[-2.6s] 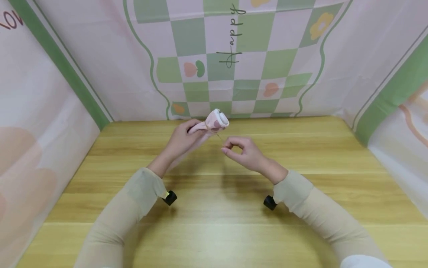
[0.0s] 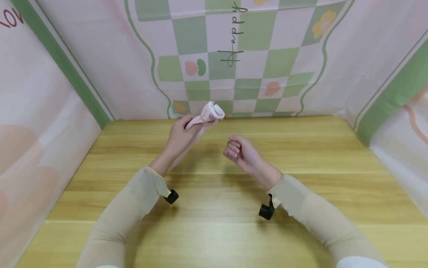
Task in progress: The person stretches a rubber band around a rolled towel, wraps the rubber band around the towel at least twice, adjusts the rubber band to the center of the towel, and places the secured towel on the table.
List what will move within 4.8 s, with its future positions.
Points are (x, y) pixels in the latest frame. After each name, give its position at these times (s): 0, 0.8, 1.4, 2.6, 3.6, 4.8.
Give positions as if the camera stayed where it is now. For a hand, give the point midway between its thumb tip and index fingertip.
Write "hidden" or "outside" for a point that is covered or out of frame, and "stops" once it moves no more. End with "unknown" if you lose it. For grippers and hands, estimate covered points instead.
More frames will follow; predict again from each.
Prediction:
rolled pink towel: (197, 132) (195, 131) (205, 133) (202, 134) (191, 146) (197, 151)
thin tan rubber band: (217, 131) (215, 119) (221, 123) (214, 126) (214, 143) (220, 146)
left hand: (210, 122) (210, 118) (220, 124) (219, 127) (216, 146) (224, 147)
right hand: (243, 142) (239, 115) (251, 110) (235, 113) (226, 132) (230, 140)

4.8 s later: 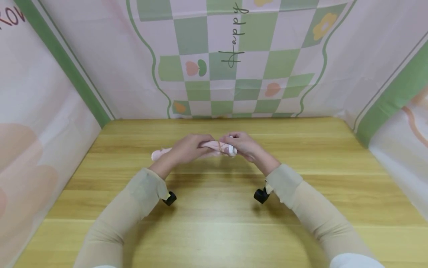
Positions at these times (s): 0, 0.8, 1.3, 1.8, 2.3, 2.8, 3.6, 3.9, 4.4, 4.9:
rolled pink towel: (197, 151) (200, 153) (201, 155) (200, 153) (200, 150) (202, 153) (202, 155) (202, 156) (204, 158) (204, 159)
left hand: (224, 147) (224, 149) (225, 152) (226, 146) (230, 142) (231, 146) stops
right hand: (230, 140) (235, 147) (238, 148) (240, 144) (244, 144) (243, 146) (241, 147) (241, 148) (245, 145) (245, 145)

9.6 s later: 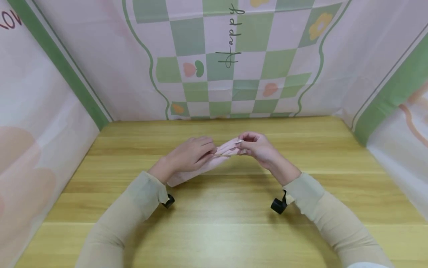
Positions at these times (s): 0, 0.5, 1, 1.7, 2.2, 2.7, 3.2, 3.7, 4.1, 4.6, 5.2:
rolled pink towel: (205, 165) (208, 164) (210, 163) (208, 163) (210, 158) (208, 154) (207, 149) (208, 153) (209, 154) (211, 155) (212, 157)
thin tan rubber band: (223, 156) (224, 155) (224, 156) (222, 155) (222, 151) (219, 148) (218, 144) (221, 146) (222, 146) stops
left hand: (223, 154) (223, 155) (223, 156) (225, 154) (227, 156) (221, 152) (220, 150) (223, 152) (224, 152) (225, 145) (232, 145)
right hand: (248, 144) (251, 142) (254, 143) (247, 141) (249, 139) (245, 137) (243, 141) (233, 141) (239, 140) (241, 137) (242, 137)

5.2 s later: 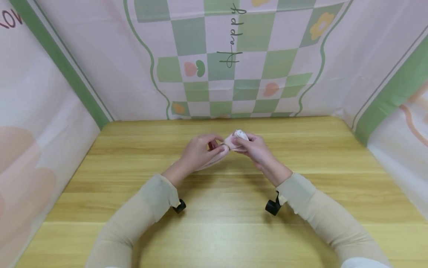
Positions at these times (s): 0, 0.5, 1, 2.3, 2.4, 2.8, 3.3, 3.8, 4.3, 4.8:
left hand: (233, 145) (232, 146) (231, 150) (225, 151) (225, 151) (224, 152) (223, 153) (226, 152) (225, 152) (222, 149)

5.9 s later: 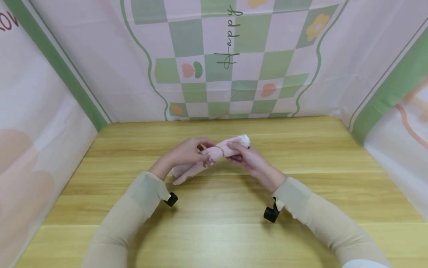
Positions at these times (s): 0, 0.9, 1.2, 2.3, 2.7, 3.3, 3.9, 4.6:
left hand: (221, 152) (229, 148) (229, 150) (226, 156) (225, 157) stops
right hand: (238, 145) (238, 144) (239, 145) (238, 145) (240, 145) (243, 144) stops

